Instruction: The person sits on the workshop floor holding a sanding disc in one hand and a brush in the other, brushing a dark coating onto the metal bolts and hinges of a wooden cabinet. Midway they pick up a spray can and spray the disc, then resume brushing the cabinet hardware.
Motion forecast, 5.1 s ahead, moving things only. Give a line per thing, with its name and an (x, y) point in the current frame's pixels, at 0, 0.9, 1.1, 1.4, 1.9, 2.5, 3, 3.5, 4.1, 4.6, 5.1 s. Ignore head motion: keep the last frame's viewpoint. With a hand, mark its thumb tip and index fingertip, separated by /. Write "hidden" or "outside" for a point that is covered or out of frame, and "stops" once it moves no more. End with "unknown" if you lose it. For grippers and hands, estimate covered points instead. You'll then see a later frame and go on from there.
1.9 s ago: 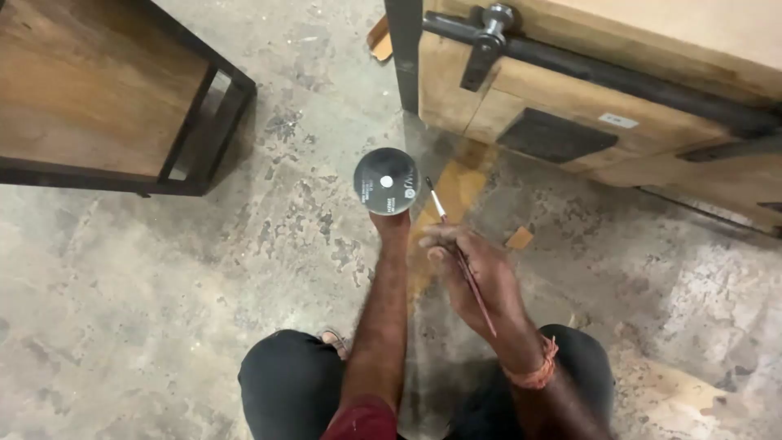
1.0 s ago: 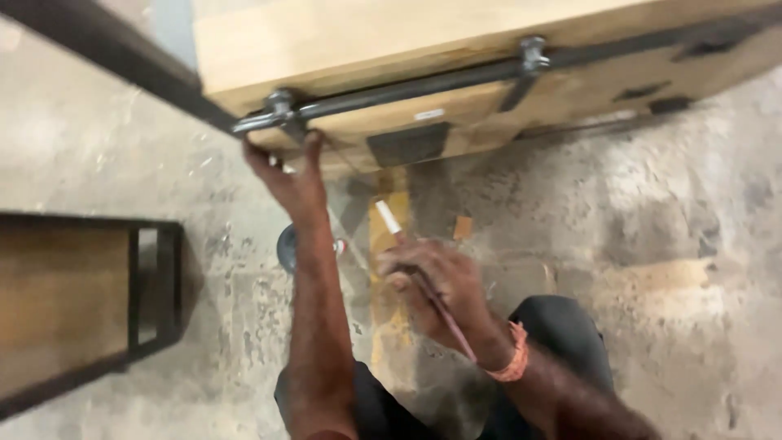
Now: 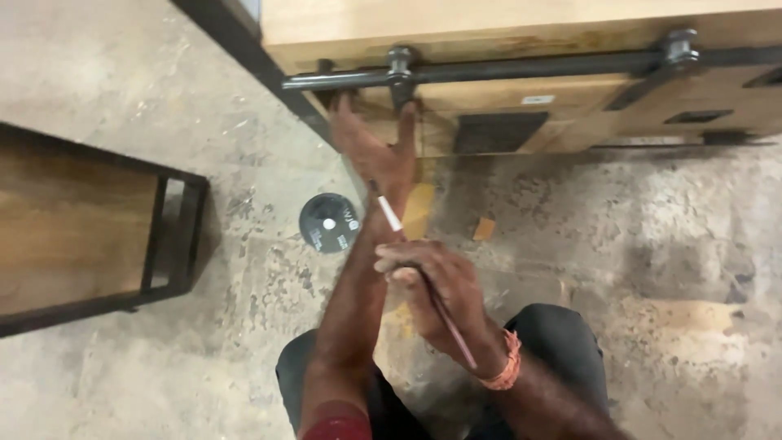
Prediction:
black sanding disc: (329, 224) (329, 224) (329, 224) (329, 224) (338, 231) (328, 232) (325, 228) (332, 217) (343, 217) stops
thin maroon paintbrush: (422, 276) (550, 222) (517, 221) (420, 261) (416, 245) (434, 259) (415, 258) (512, 173) (487, 168) (475, 163) (474, 159)
wooden sliding cabinet door: (503, 122) (502, 122) (489, 130) stops
left hand: (414, 107)/(341, 87) (398, 102)/(392, 96) (351, 163)/(333, 143) (309, 243)/(295, 244) (310, 235)/(310, 223) (295, 216)/(300, 197) (292, 211)/(296, 193) (301, 204)/(299, 187) (310, 207)/(310, 192) stops
right hand: (398, 268)/(392, 256) (604, 225)/(528, 202) (568, 216)/(499, 214) (413, 240)/(404, 228) (384, 237)/(384, 227) (392, 243)/(396, 239) (380, 244)/(381, 243) (492, 145)/(502, 150) (464, 139)/(474, 144) (448, 137)/(461, 145) (449, 134)/(461, 137)

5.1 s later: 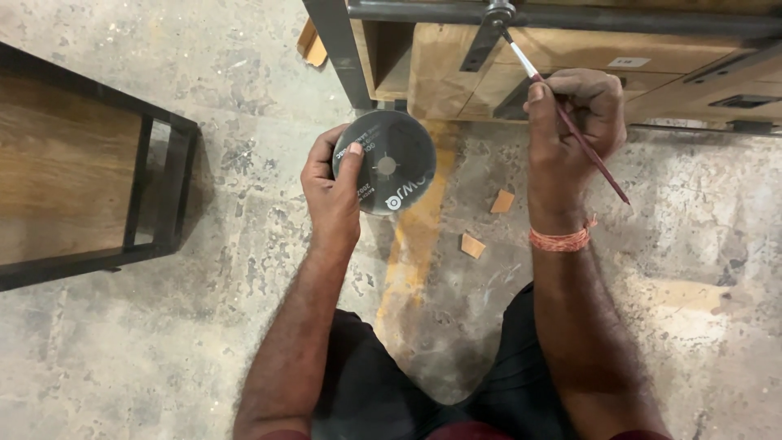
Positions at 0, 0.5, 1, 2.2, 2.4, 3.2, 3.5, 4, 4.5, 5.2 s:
black sanding disc: (385, 164) (383, 166) (381, 166) (379, 164) (380, 164) (380, 164) (380, 163) (372, 159) (364, 158) (396, 133)
thin maroon paintbrush: (565, 116) (567, 120) (566, 120) (557, 125) (551, 124) (545, 130) (539, 133) (561, 156) (487, 189) (626, 141)
left hand: (356, 147)/(356, 130) (354, 149)/(354, 132) (352, 149)/(353, 133) (351, 148)/(352, 131) (351, 147)/(352, 131) (351, 147)/(352, 130) (351, 146)/(352, 129) (344, 142)/(343, 126) (332, 140)/(328, 117) (366, 110)/(355, 89)
right hand: (540, 83)/(557, 88) (545, 85)/(562, 90) (548, 85)/(562, 90) (533, 83)/(546, 94) (527, 87)/(543, 94) (522, 85)/(537, 94) (514, 90)/(530, 94) (535, 102)/(548, 110) (438, 189)/(443, 178) (615, 120)/(611, 126)

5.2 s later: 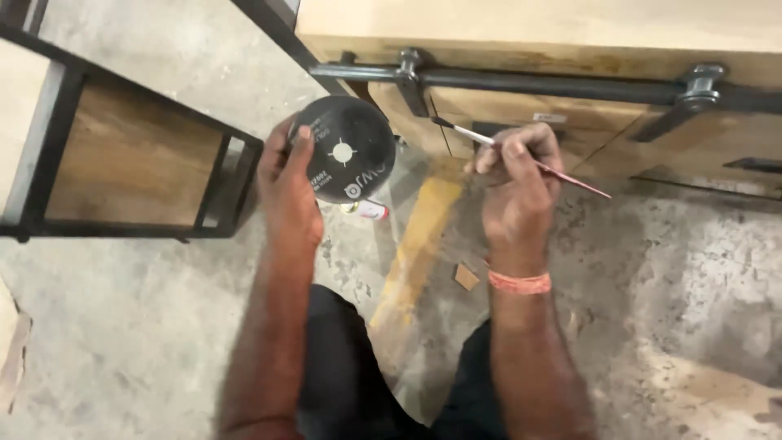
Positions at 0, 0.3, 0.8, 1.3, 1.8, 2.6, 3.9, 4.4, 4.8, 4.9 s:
black sanding disc: (342, 150) (332, 144) (319, 150) (302, 149) (314, 148) stops
thin maroon paintbrush: (522, 158) (517, 158) (454, 191) (432, 190) (444, 177) (443, 174) (440, 170) stops
left hand: (304, 131)/(304, 116) (292, 129)/(296, 119) (283, 134)/(291, 127) (267, 141)/(276, 132) (276, 142)/(284, 135) stops
right hand: (508, 139)/(508, 144) (507, 140)/(514, 147) (441, 156)/(449, 163) (424, 154)/(427, 158) (436, 143)/(441, 145) (437, 143)/(436, 143) (430, 136)/(433, 139) stops

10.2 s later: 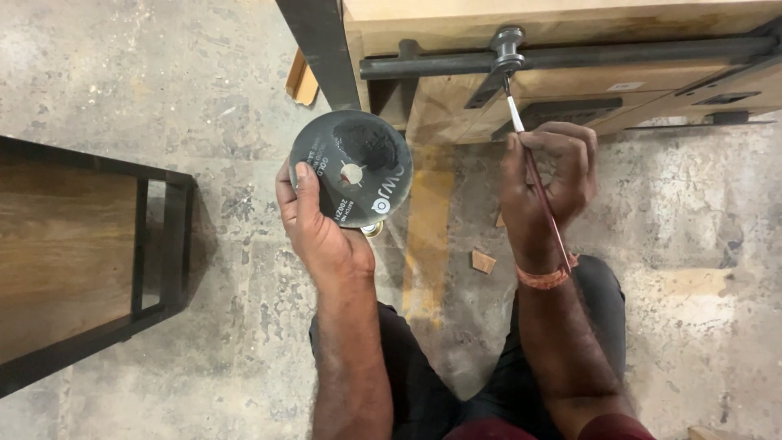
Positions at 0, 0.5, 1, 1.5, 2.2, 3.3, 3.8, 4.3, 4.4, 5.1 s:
black sanding disc: (351, 171) (351, 170) (350, 171) (352, 170) (405, 187) (456, 186) (495, 184) (491, 185) stops
thin maroon paintbrush: (539, 176) (541, 175) (544, 172) (538, 176) (546, 251) outside (765, 189) (750, 178) (749, 177) (741, 177)
left hand: (298, 169)/(299, 153) (298, 168)/(298, 154) (297, 168)/(297, 154) (298, 168)/(299, 153) (368, 161)/(366, 143) (429, 151)/(431, 136) (482, 148)/(485, 137) (478, 147)/(480, 138) stops
right hand: (510, 132)/(528, 139) (518, 134)/(535, 140) (519, 132)/(535, 137) (512, 133)/(531, 139) (474, 212)/(487, 208) outside (772, 147)/(773, 153) (762, 135)/(760, 144) (758, 135)/(758, 143) (750, 134)/(755, 140)

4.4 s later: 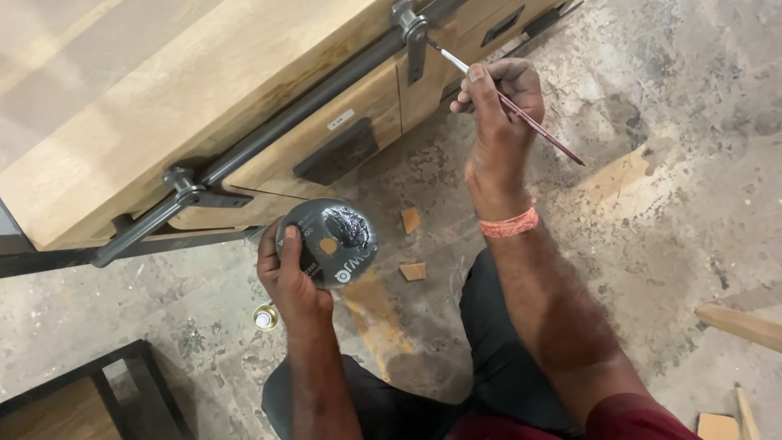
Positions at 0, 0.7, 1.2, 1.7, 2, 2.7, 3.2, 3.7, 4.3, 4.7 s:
thin maroon paintbrush: (506, 103) (504, 105) (504, 105) (505, 104) (500, 107) (501, 106) (500, 107) (492, 109) stops
right hand: (480, 68)/(489, 71) (478, 68)/(487, 69) (479, 66)/(488, 70) (479, 65)/(489, 69) (471, 69)/(480, 72) (473, 66)/(482, 71) (472, 67)/(482, 72) (460, 71)/(473, 75) stops

